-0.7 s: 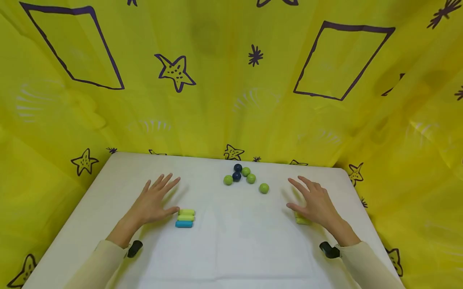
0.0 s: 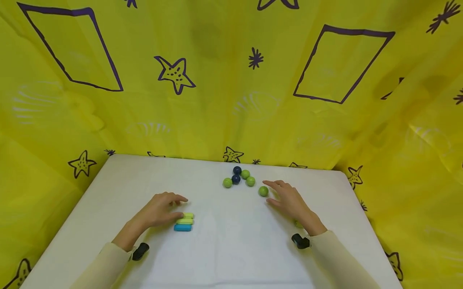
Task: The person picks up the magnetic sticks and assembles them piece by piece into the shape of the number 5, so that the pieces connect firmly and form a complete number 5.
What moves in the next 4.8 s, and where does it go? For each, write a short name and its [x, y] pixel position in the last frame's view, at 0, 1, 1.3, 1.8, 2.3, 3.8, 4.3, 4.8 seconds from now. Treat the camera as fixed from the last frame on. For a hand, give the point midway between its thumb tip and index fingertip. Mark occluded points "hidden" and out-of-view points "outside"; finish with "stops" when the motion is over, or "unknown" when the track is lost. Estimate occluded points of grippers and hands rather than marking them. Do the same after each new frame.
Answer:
light green magnetic stick: [187, 215] [187, 212] [187, 211] [190, 210] [206, 209] [239, 208] stops
green magnetic ball: [263, 191] [265, 194] [266, 196] [262, 202] [255, 207] stops
left hand: [187, 209] [190, 211] [190, 212] [195, 211] [211, 210] [245, 209] [246, 208] [242, 198]
right hand: [269, 191] [266, 196] [268, 197] [265, 203] [258, 207] stops

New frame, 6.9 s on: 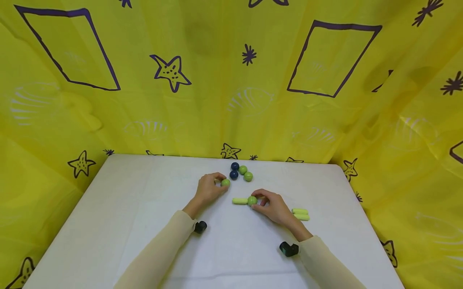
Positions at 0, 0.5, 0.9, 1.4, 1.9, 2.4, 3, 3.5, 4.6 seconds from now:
light green magnetic stick: [239, 201] [240, 201] [240, 199] [240, 200] [239, 199] [237, 198] [232, 191] [230, 187] [229, 187]
green magnetic ball: [252, 201] [252, 200] [252, 199] [252, 200] [252, 199] [250, 198] [243, 191] [241, 187] [241, 187]
green magnetic ball: [225, 183] [224, 192] [224, 198] [225, 198] [227, 198] [225, 198] [220, 190] [218, 187] [217, 187]
left hand: [230, 183] [229, 192] [230, 198] [230, 199] [232, 199] [230, 198] [225, 190] [223, 186] [206, 196]
right hand: [255, 202] [255, 202] [255, 201] [255, 201] [254, 200] [252, 199] [247, 192] [244, 188] [244, 188]

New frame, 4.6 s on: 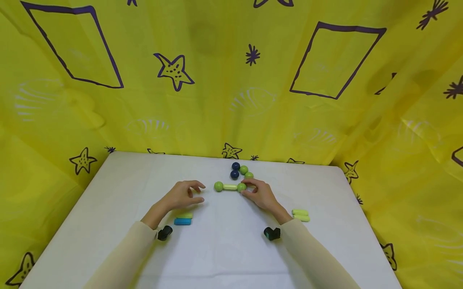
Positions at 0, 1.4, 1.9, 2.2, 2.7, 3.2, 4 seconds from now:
light green magnetic stick: [184, 216] [186, 213] [186, 211] [189, 207] [198, 200] [208, 200] [215, 198]
left hand: [207, 196] [191, 214] [192, 213] [193, 208] [204, 199] [212, 196] [220, 195]

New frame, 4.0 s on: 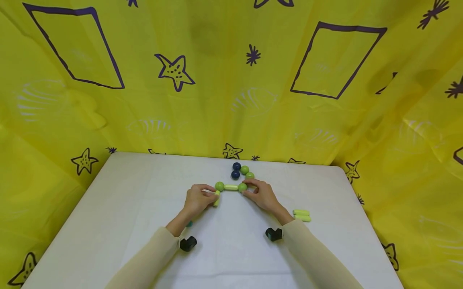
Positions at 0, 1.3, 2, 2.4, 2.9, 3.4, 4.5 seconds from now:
left hand: [220, 195] [222, 195] [223, 196] [223, 198] [222, 197] [221, 184] [240, 174]

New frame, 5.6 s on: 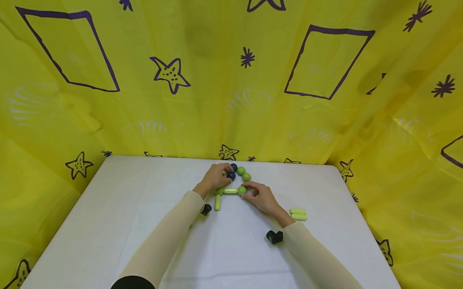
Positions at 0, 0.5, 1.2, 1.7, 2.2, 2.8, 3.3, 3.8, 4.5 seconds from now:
dark blue magnetic ball: [231, 176] [228, 174] [220, 183] [213, 199] [214, 212] stops
left hand: [236, 177] [234, 174] [224, 184] [218, 200] [220, 212] stops
right hand: [245, 191] [245, 191] [245, 190] [246, 189] [246, 188] [245, 184] [232, 189] [222, 199] [221, 202]

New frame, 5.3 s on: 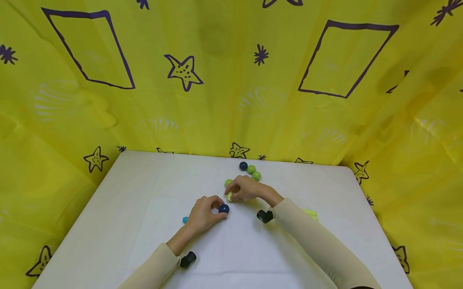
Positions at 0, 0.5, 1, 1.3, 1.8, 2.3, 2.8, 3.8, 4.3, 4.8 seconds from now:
right hand: [231, 198] [231, 198] [232, 198] [232, 197] [233, 197] [238, 193] [266, 191] [306, 210] stops

